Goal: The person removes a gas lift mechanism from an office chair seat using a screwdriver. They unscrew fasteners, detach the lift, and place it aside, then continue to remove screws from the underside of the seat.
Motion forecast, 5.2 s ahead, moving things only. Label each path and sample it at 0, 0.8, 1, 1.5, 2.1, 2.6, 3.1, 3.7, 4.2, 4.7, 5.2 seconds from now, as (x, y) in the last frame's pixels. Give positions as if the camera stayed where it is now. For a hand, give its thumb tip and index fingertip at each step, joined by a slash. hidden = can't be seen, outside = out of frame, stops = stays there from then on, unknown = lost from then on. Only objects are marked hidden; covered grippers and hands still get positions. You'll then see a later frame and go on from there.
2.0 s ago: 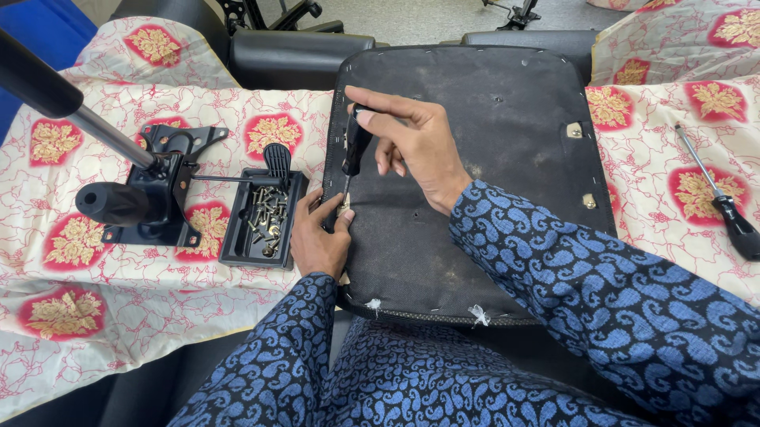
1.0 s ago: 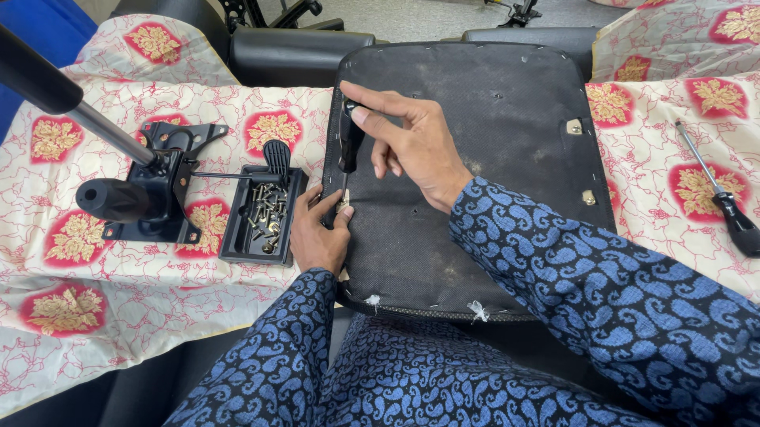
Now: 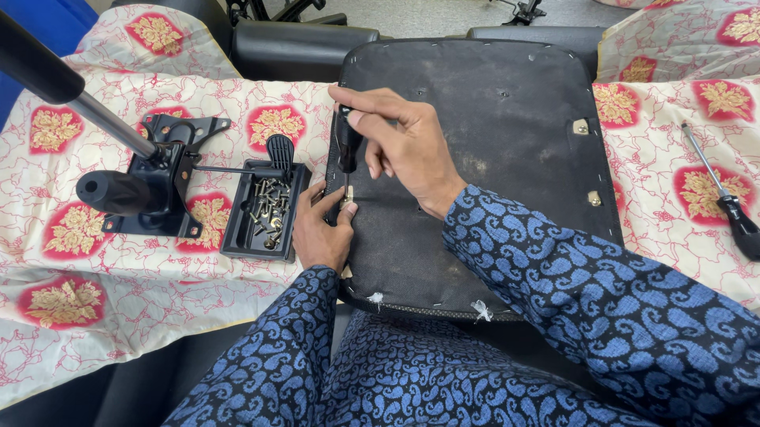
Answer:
right hand: (355, 119)/(336, 96) (351, 113)/(344, 97) (355, 115)/(342, 97) (360, 113)/(350, 88) (368, 113)/(351, 92) (368, 112)/(351, 89) (366, 109)/(350, 86) (355, 121)/(344, 94) (364, 111)/(352, 85) stops

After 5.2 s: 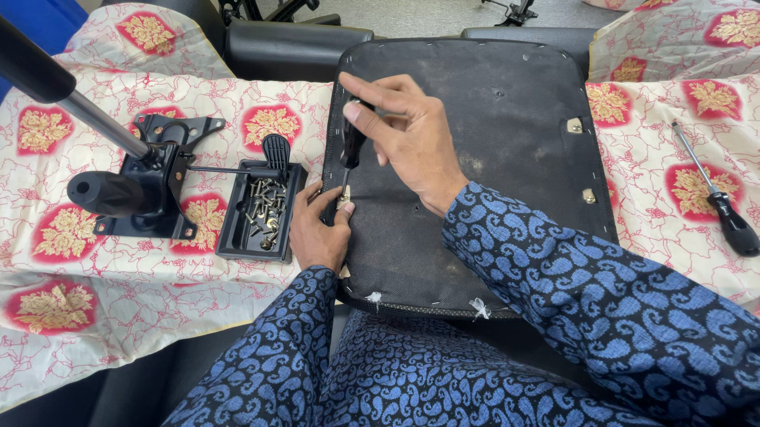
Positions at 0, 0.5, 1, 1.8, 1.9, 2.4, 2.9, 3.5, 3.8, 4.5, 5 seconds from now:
right hand: (351, 113)/(343, 82) (354, 109)/(349, 81) (359, 109)/(355, 79) (377, 111)/(367, 86) (381, 113)/(365, 94) (377, 112)/(364, 90) (372, 111)/(359, 88) (368, 113)/(351, 93) (355, 113)/(342, 92) stops

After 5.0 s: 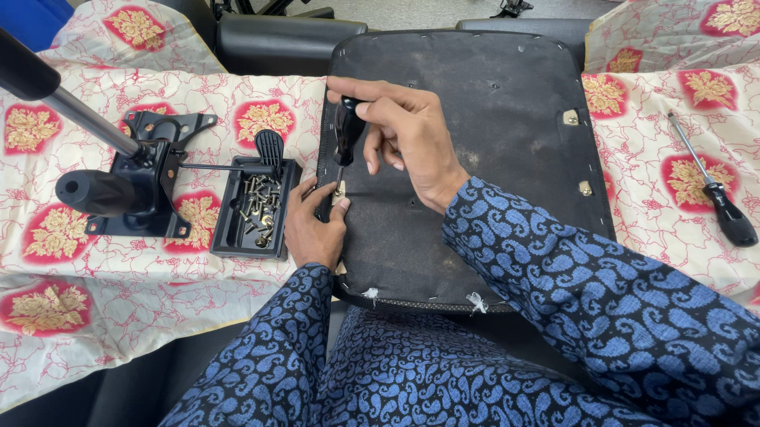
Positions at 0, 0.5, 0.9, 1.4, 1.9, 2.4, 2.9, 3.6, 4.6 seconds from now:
right hand: (350, 106)/(334, 86) (350, 110)/(331, 85) (341, 109)/(333, 79) (342, 106)/(336, 77) (342, 102)/(334, 75) (347, 99)/(340, 76) (345, 103)/(338, 78) (353, 98)/(341, 71) (352, 96)/(341, 69)

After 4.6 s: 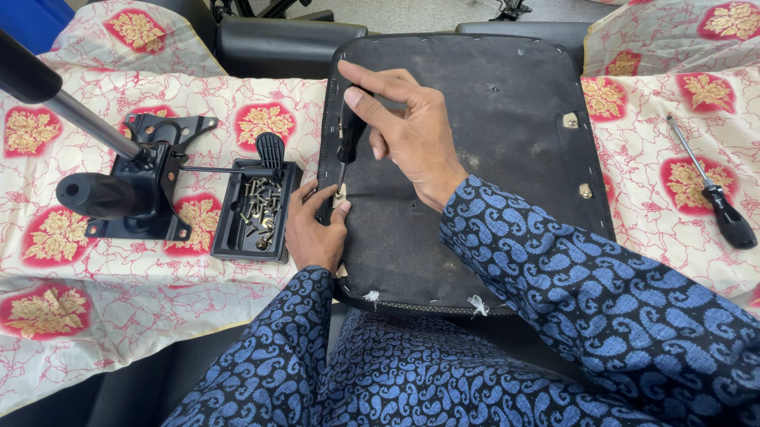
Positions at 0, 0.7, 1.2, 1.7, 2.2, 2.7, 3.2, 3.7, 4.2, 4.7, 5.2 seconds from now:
black-handled screwdriver: (349, 142) (349, 143) (351, 142) (350, 141) (349, 141) (351, 141) (408, 142) (424, 162) stops
right hand: (354, 99)/(342, 72) (365, 103)/(343, 76) (361, 100)/(345, 74) (366, 99)/(348, 76) (358, 105)/(346, 74) (363, 103)/(354, 77) (452, 105)/(451, 98) (473, 152)/(478, 152) (361, 178)/(365, 170) (344, 197)/(338, 194) (343, 199)/(336, 190)

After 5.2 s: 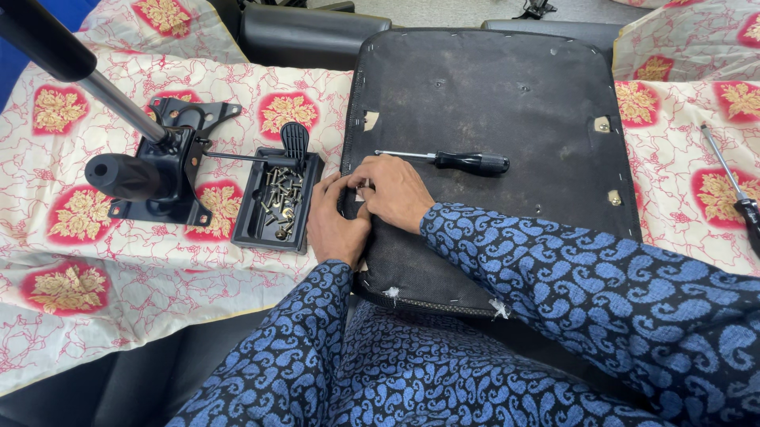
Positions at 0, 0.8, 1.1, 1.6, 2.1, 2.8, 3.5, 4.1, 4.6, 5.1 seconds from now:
left hand: (366, 204)/(350, 178) (366, 204)/(348, 178) (367, 203)/(347, 177) (367, 192)/(360, 179) (370, 187)/(349, 182) (366, 178)/(346, 179) (368, 172)/(341, 187) stops
right hand: (361, 195)/(354, 185) (358, 192)/(355, 182) (365, 195)/(351, 182) (385, 190)/(376, 179) (389, 193)/(380, 181) stops

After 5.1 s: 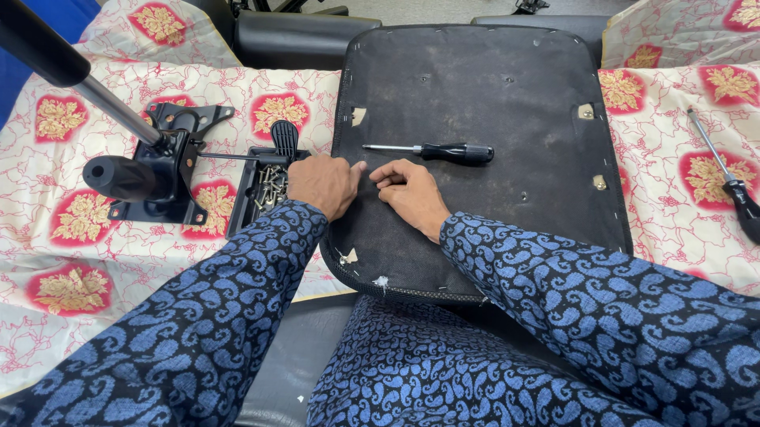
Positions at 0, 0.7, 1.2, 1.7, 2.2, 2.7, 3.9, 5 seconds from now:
left hand: (362, 169)/(336, 187) (356, 177)/(335, 181) (357, 177)/(335, 184) (358, 170)/(338, 183) (362, 171)/(339, 184) (361, 171)/(340, 184) (355, 176)/(341, 185) (346, 175)/(350, 200)
right hand: (383, 193)/(375, 180) (384, 194)/(376, 181) (385, 193)/(376, 181) (384, 193)/(376, 181) (384, 193)/(376, 181) (385, 193)/(376, 181) (386, 194)/(377, 183) (373, 173)/(372, 179)

